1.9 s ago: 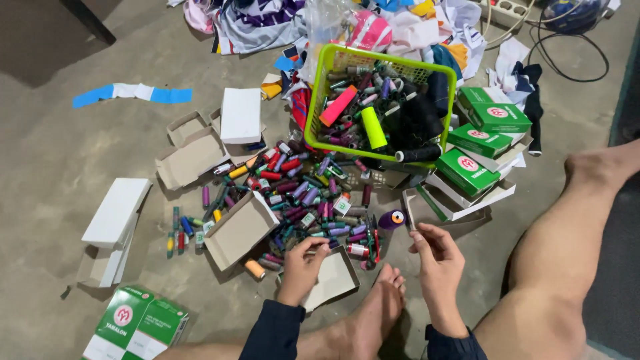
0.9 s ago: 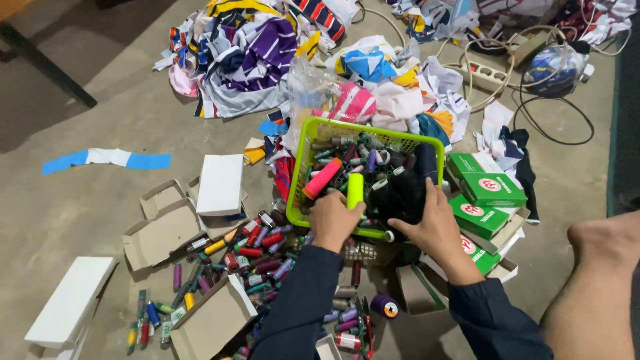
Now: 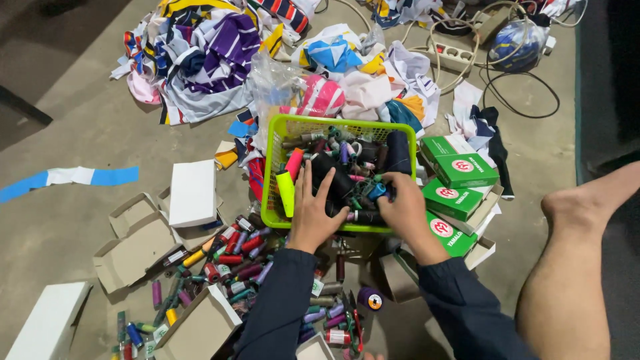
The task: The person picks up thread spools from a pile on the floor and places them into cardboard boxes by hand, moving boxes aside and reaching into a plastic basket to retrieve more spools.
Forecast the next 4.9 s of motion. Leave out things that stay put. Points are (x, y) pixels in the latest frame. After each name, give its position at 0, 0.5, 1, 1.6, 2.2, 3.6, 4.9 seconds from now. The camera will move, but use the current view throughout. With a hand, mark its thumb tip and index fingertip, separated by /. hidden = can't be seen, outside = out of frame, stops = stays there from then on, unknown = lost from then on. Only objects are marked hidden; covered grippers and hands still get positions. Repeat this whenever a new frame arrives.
large navy thread cone: (398, 153) (397, 150) (399, 154) (390, 143) (349, 159) (355, 167) (355, 167)
left hand: (347, 209)/(333, 168) (345, 208)/(333, 168) (346, 209)/(332, 168) (346, 208)/(330, 166) (346, 207)/(329, 166) (345, 210)/(328, 169) outside
right hand: (385, 198)/(382, 176) (390, 169)/(407, 151) (391, 170)/(408, 151) (411, 146)/(410, 144) (369, 182)/(371, 157) (387, 181)/(386, 153) outside

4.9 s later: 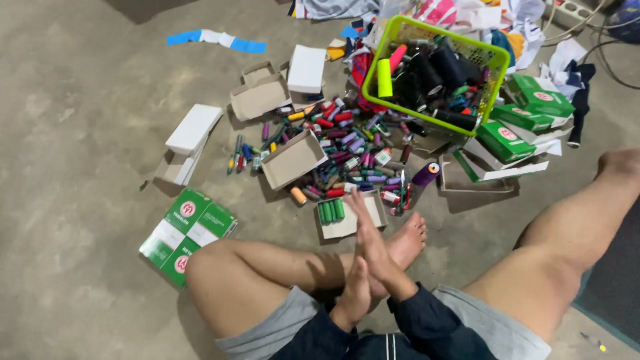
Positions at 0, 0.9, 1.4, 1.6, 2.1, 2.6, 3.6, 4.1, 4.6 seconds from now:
left hand: (358, 255)/(365, 231) (293, 262)/(298, 246) (303, 252)/(308, 241) (304, 252)/(309, 242) (319, 248)/(324, 240) (337, 242)/(342, 239) (360, 228)/(353, 211) (360, 191)/(359, 181) (276, 182)/(264, 170)
right hand: (366, 230)/(342, 201) (348, 313)/(337, 309) (337, 326)/(328, 320) (336, 322)/(327, 322) (357, 256)/(354, 253) (396, 237)/(396, 245) (366, 238)/(363, 208) (374, 230)/(353, 225) (341, 169)/(342, 163)

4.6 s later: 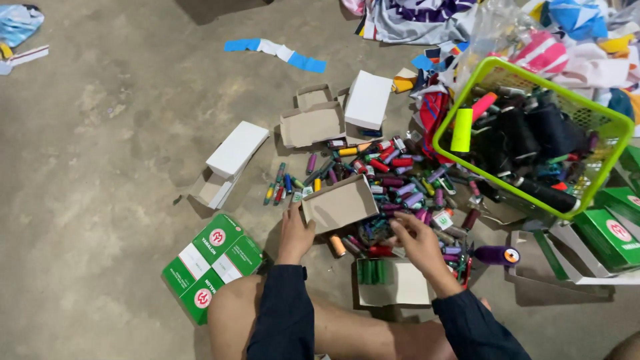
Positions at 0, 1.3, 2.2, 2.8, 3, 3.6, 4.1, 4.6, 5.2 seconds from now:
empty brown cardboard tray: (339, 204) (416, 175) (407, 168) stops
thin purple thread spool: hidden hidden hidden (343, 220) (341, 211) (339, 202) hidden hidden hidden
left hand: (314, 220)/(302, 202) (355, 227)/(355, 219) (347, 226)/(347, 213) (344, 227)/(342, 215) (344, 216)/(341, 206) (339, 208)/(333, 192) (372, 230)/(370, 214) (368, 231)/(372, 216) (397, 253)/(398, 253)
right hand: (391, 226)/(392, 215) (439, 210)/(443, 216) (380, 218)/(384, 205) (397, 222)/(399, 209) (391, 223)/(390, 211) (386, 217)/(389, 210) (425, 218)/(429, 212) (425, 253)/(427, 244) (435, 278)/(436, 267)

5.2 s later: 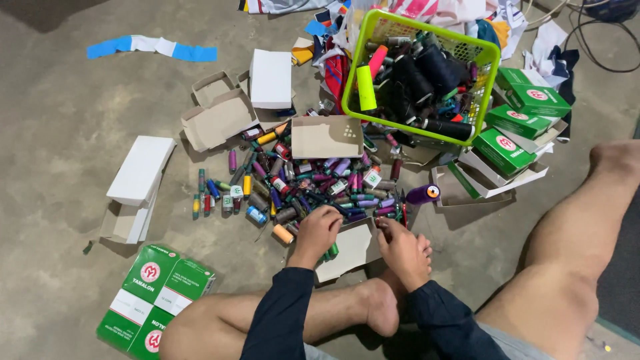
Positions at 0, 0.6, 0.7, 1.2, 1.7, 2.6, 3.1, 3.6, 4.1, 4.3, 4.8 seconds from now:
empty brown cardboard tray: (327, 137) (327, 137) (327, 137) (327, 137) (315, 165) (260, 224) (259, 226) (259, 221) (261, 223) (270, 219) (270, 219)
green spool with white label: hidden hidden hidden hidden hidden hidden hidden (297, 136) (341, 220) (349, 240) (339, 238)
dark spool with white label: hidden (308, 194) (301, 193) (301, 181) hidden hidden hidden hidden hidden hidden hidden
left hand: (341, 221)/(341, 220) (307, 197)/(306, 191) (296, 194)/(291, 184) (287, 192)/(288, 183) (278, 188)/(277, 181) (294, 192)/(292, 184) (286, 189)/(285, 185) (290, 188)/(289, 184) (305, 208)/(303, 200) (320, 239)/(318, 233) (318, 250)/(318, 243)
right hand: (379, 232)/(377, 221) (376, 239)/(377, 218) (376, 237)/(378, 217) (356, 196)/(359, 174) (334, 187)/(334, 181) (302, 151)/(303, 142) (302, 146)/(297, 135) (302, 146)/(299, 131) (341, 226)/(345, 211) (350, 243)/(358, 235) (342, 251)/(342, 240)

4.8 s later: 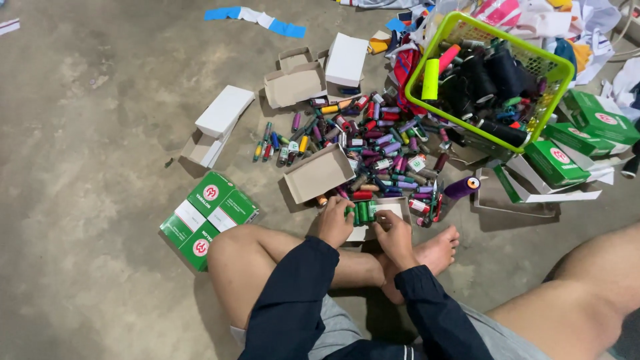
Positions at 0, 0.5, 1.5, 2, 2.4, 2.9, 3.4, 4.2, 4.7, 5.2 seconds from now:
left hand: (351, 214)/(352, 209) (349, 203)/(340, 182) (366, 199)/(369, 194) (356, 178)/(359, 171) (356, 172)/(358, 171) (355, 174)/(355, 169) (356, 174)/(357, 169) (355, 171)/(355, 168) (355, 171)/(357, 168) (370, 181)/(365, 169)
right hand: (372, 224)/(374, 214) (377, 221)/(380, 212) (388, 212)/(390, 201) (424, 147)/(431, 141) (421, 138)/(424, 139) (410, 157)/(412, 155) (420, 134)/(425, 131) (416, 134)/(422, 128) (411, 138)/(417, 138) (389, 170)/(393, 162)

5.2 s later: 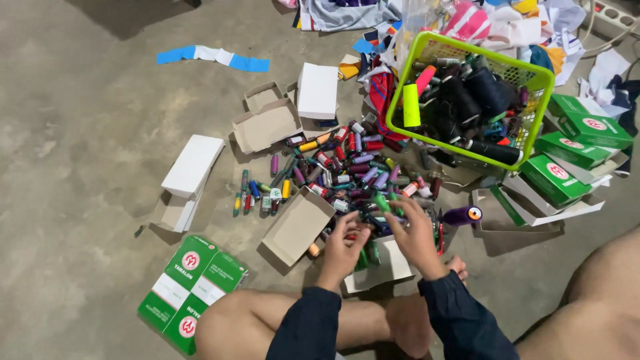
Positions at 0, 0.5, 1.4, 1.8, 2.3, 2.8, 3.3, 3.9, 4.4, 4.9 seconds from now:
green thread spool: (382, 203) (411, 254) (381, 251) (377, 254) stops
green thread spool: hidden (339, 256) (345, 258) (347, 257) (350, 259) (371, 276) (392, 299) (410, 344) outside outside
red and black thread snips: hidden (440, 233) (440, 233) (440, 233) (440, 234) (451, 244) (480, 265) (460, 313) (478, 350) outside
left hand: (367, 231)/(359, 216) (348, 254)/(347, 246) (354, 262)/(342, 256) (351, 258)/(344, 251) (354, 259)/(346, 250) (379, 282)/(368, 258) (401, 309)/(392, 282) (425, 356)/(420, 318) outside/(422, 334) outside/(444, 348)
right hand: (385, 214)/(389, 203) (407, 261)/(419, 239) (385, 261)/(385, 256) (427, 250)/(430, 240) (429, 243)/(439, 242) (439, 249)/(442, 238) (463, 260)/(465, 259) (447, 304)/(438, 290) (467, 315)/(469, 348) outside

